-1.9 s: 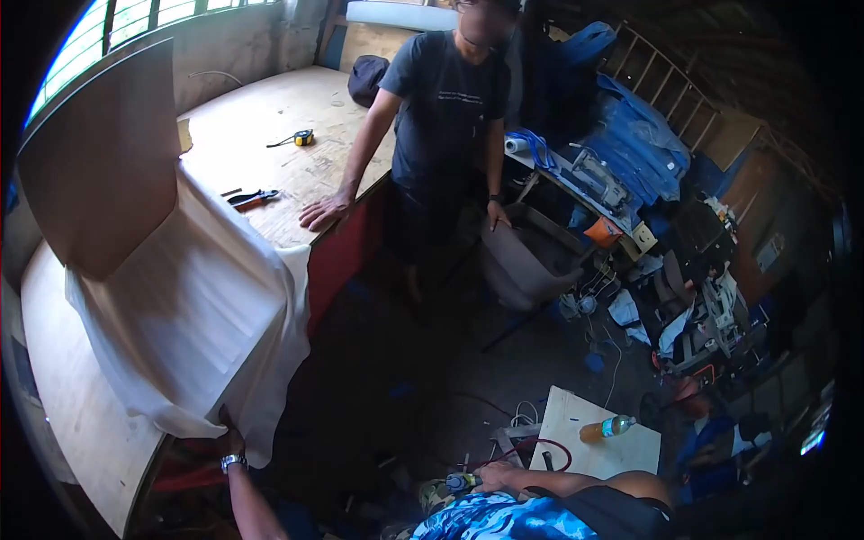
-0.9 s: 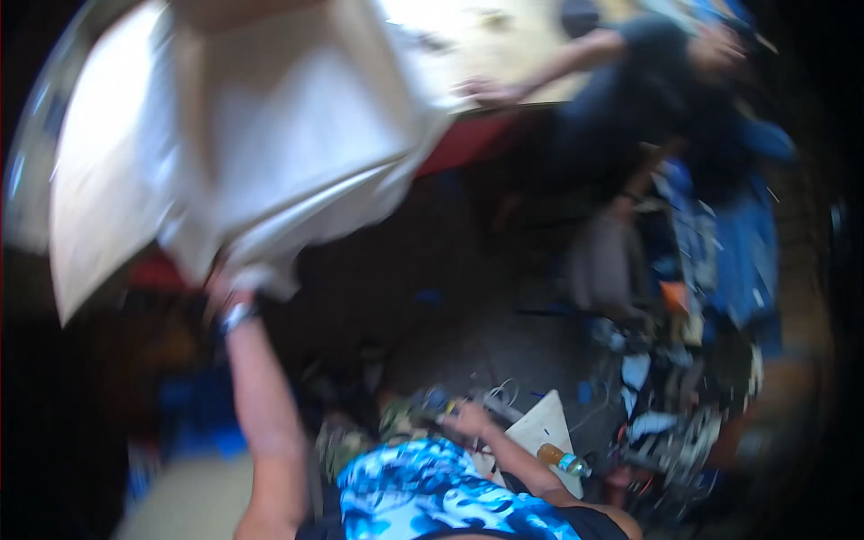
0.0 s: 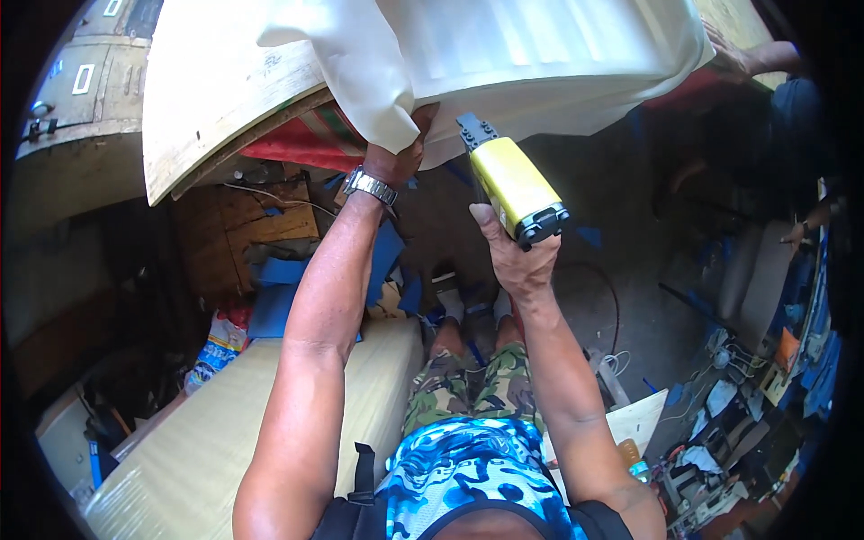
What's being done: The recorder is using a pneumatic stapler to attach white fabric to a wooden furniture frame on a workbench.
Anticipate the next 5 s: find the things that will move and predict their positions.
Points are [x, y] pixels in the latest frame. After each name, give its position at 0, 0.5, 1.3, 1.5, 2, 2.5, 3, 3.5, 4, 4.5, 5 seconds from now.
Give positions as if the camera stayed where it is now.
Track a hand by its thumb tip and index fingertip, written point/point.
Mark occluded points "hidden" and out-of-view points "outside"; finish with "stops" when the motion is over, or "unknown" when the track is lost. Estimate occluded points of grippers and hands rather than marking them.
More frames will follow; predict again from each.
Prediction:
yellow-green pneumatic stapler: [514, 188] [490, 176] [471, 211] [476, 230] [469, 208] [437, 182] [486, 264] [606, 374] [608, 360] [654, 326] [727, 231]
white fabric sheet: [499, 40] [501, 53] [493, 51] [488, 55] [494, 55] [490, 50] [499, 30] outside stops
left hand: [428, 120]/[434, 107] [422, 127]/[425, 114] [418, 135]/[414, 123] [377, 128]/[354, 112] [390, 116]/[378, 111] [392, 126]/[395, 114] [388, 184]/[379, 158] unknown
right hand: [475, 211]/[490, 197] [455, 191]/[474, 165] [440, 217]/[457, 199] [445, 238]/[462, 216] [438, 228]/[451, 198] [412, 205]/[429, 175] [486, 282]/[503, 253] [588, 389]/[604, 380] [588, 367]/[592, 370] [645, 333]/[642, 341] [743, 254]/[717, 256]

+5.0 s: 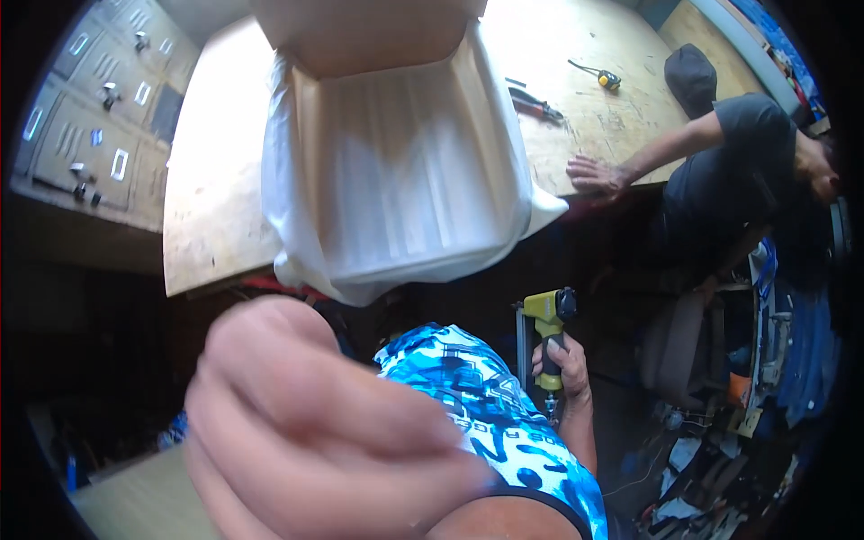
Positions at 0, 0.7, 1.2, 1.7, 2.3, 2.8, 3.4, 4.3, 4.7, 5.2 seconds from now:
yellow-green pneumatic stapler: [545, 331] [526, 283] [511, 188] [466, 95] [404, 75] [403, 70] [487, 225] [498, 292] [505, 304] [516, 331]
white fabric sheet: [398, 175] [415, 172] [407, 171] [406, 168] [407, 164] [408, 168] [419, 171] [417, 179] [409, 180] [383, 189]
left hand: [479, 477]/[478, 493] [461, 99]/[447, 76] [454, 98]/[442, 76] [414, 98]/[398, 77] [373, 95]/[366, 77] [375, 100]/[372, 89] [424, 109]/[418, 90] [448, 111]/[446, 87] [476, 188]/[472, 153] [442, 302]/[445, 301]
right hand: [554, 345]/[542, 348] [516, 301]/[517, 295] [511, 205]/[506, 210] [467, 98]/[465, 110] [405, 61]/[405, 82] [400, 63]/[405, 84] [486, 230]/[482, 253] [482, 305]/[498, 314] [489, 318]/[505, 324] [504, 346]/[516, 343]

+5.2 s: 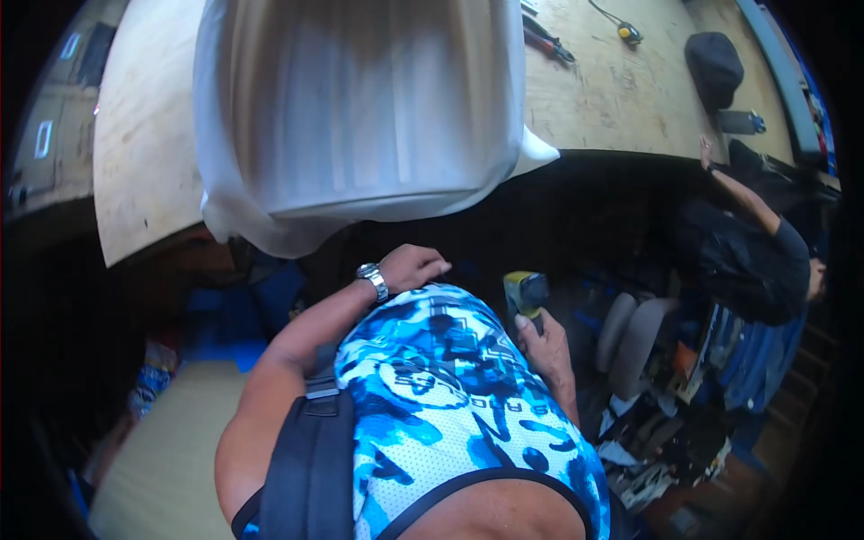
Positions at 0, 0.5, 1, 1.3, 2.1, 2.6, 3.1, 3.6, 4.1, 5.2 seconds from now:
yellow-green pneumatic stapler: [525, 297] [505, 326] [500, 297] [495, 289] [494, 314] [481, 320] [490, 260] [488, 184] [458, 204] [459, 194]
white fabric sheet: [365, 115] [307, 98] [307, 93] [310, 90] [345, 85] [359, 84] [359, 73] [362, 91] stops
left hand: [436, 255]/[436, 250] [300, 184]/[318, 149] [361, 157]/[363, 148] [368, 136]/[370, 132] [404, 147]/[406, 146] [446, 166]/[442, 149] [439, 165]/[436, 149] [446, 153]/[436, 141] [439, 154]/[439, 142] [429, 144]/[431, 134]
right hand: [516, 316]/[520, 307] [498, 346]/[516, 335] [498, 317]/[512, 303] [492, 312]/[507, 294] [481, 332]/[494, 318] [468, 342]/[474, 336] [466, 279]/[481, 261] [472, 201]/[485, 185] [450, 213]/[466, 193] [438, 201]/[450, 194]

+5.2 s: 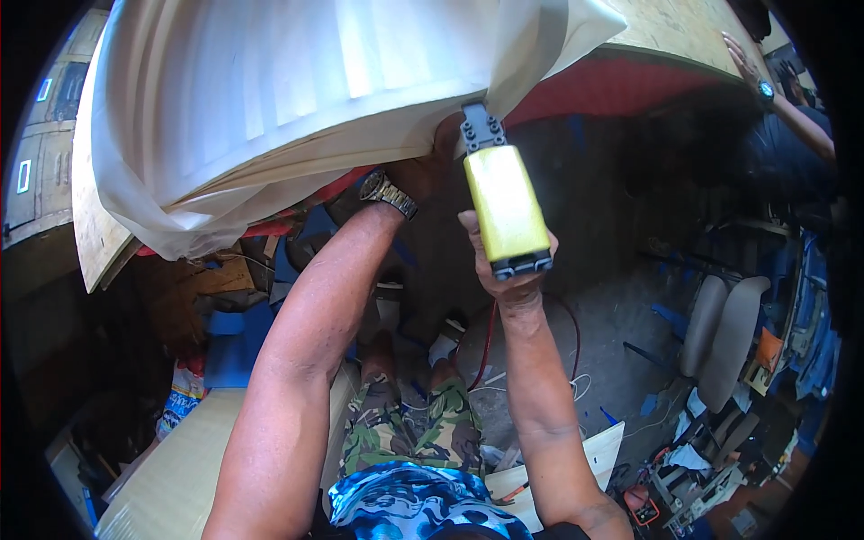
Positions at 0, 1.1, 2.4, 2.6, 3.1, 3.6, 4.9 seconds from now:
yellow-green pneumatic stapler: [504, 201] [511, 295] [477, 225] [477, 221] [448, 216] [419, 234] [583, 416]
white fabric sheet: [324, 67] [298, 89] [313, 83] [314, 81] [312, 87] [314, 86] outside
left hand: [444, 122]/[449, 110] [354, 165]/[384, 129] [398, 133]/[402, 129] [386, 137]/[397, 121] [406, 140]/[427, 137] [419, 155]/[414, 150] [400, 404]/[388, 375]
right hand: [467, 217]/[486, 203] [467, 315]/[491, 292] [435, 250]/[456, 223] [433, 242]/[454, 220] [417, 231]/[429, 215] [391, 244]/[426, 203] [560, 424]/[565, 423]

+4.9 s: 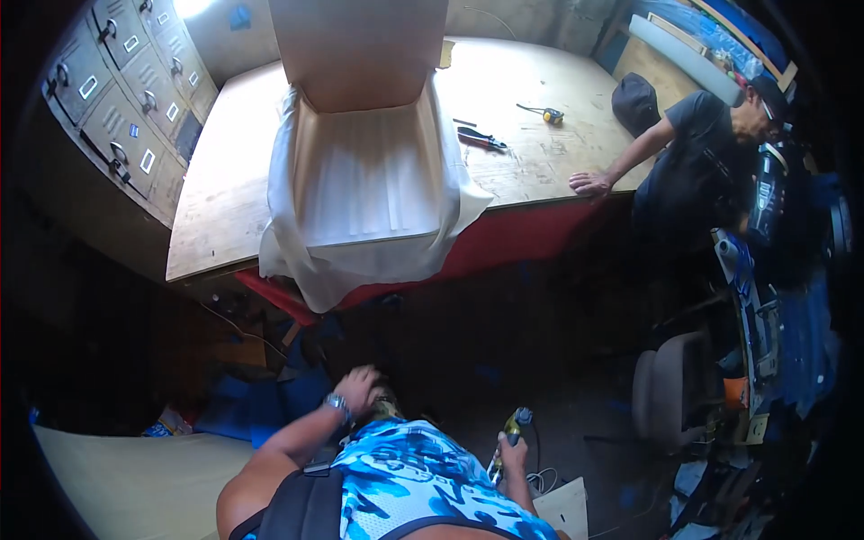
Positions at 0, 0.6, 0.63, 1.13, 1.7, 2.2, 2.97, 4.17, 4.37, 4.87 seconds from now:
yellow-green pneumatic stapler: [514, 429] [490, 384] [490, 378] [495, 331] [515, 201] [519, 174] [519, 238] [523, 194] stops
white fabric sheet: [370, 186] [372, 182] [372, 181] [373, 190] [370, 181] [365, 168] [368, 229] [360, 214] [359, 214] [352, 231]
left hand: [379, 391]/[375, 375] [395, 202]/[386, 179] [398, 213]/[390, 189] [401, 242]/[401, 217] [390, 239]/[389, 221] [239, 128]/[238, 129] [262, 150]/[260, 149] [253, 120]/[266, 143] [260, 131]/[260, 134] [257, 144]/[253, 150]
right hand: [496, 434]/[503, 439] [475, 393]/[482, 396] [474, 390]/[481, 393] [476, 336]/[496, 326] [511, 214]/[523, 196] [513, 184]/[522, 172] [501, 241]/[531, 237] [515, 202]/[524, 180] stops

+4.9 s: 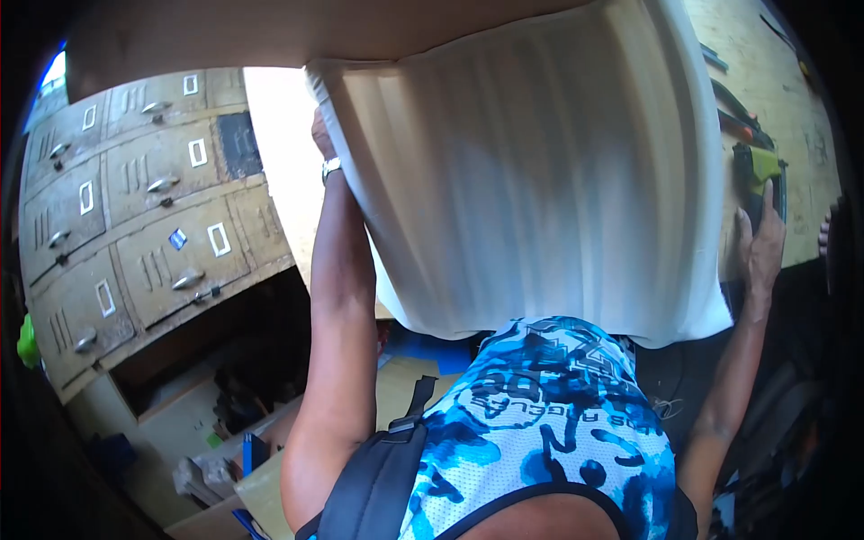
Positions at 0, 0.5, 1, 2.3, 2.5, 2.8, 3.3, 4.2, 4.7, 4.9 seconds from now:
white fabric sheet: [527, 182] [557, 158] [549, 172] [576, 150] [570, 156] [560, 162] [549, 160] [576, 162] [568, 149] [561, 163]
left hand: [335, 100]/[336, 108] [366, 96]/[365, 98] [356, 95]/[362, 98] [364, 71]/[373, 84] [361, 66]/[369, 76] [338, 114]/[382, 101] [373, 151]/[382, 156] [403, 151]/[414, 143] [442, 135]/[441, 137] [432, 143]/[432, 147]
right hand: [748, 212]/[767, 183] [391, 160]/[398, 110] [397, 220]/[407, 159] [470, 148]/[464, 114] [473, 186]/[468, 150] [513, 195]/[506, 151] [510, 214]/[505, 184] [500, 284]/[481, 255] [418, 122]/[434, 74] [427, 143]/[439, 101]

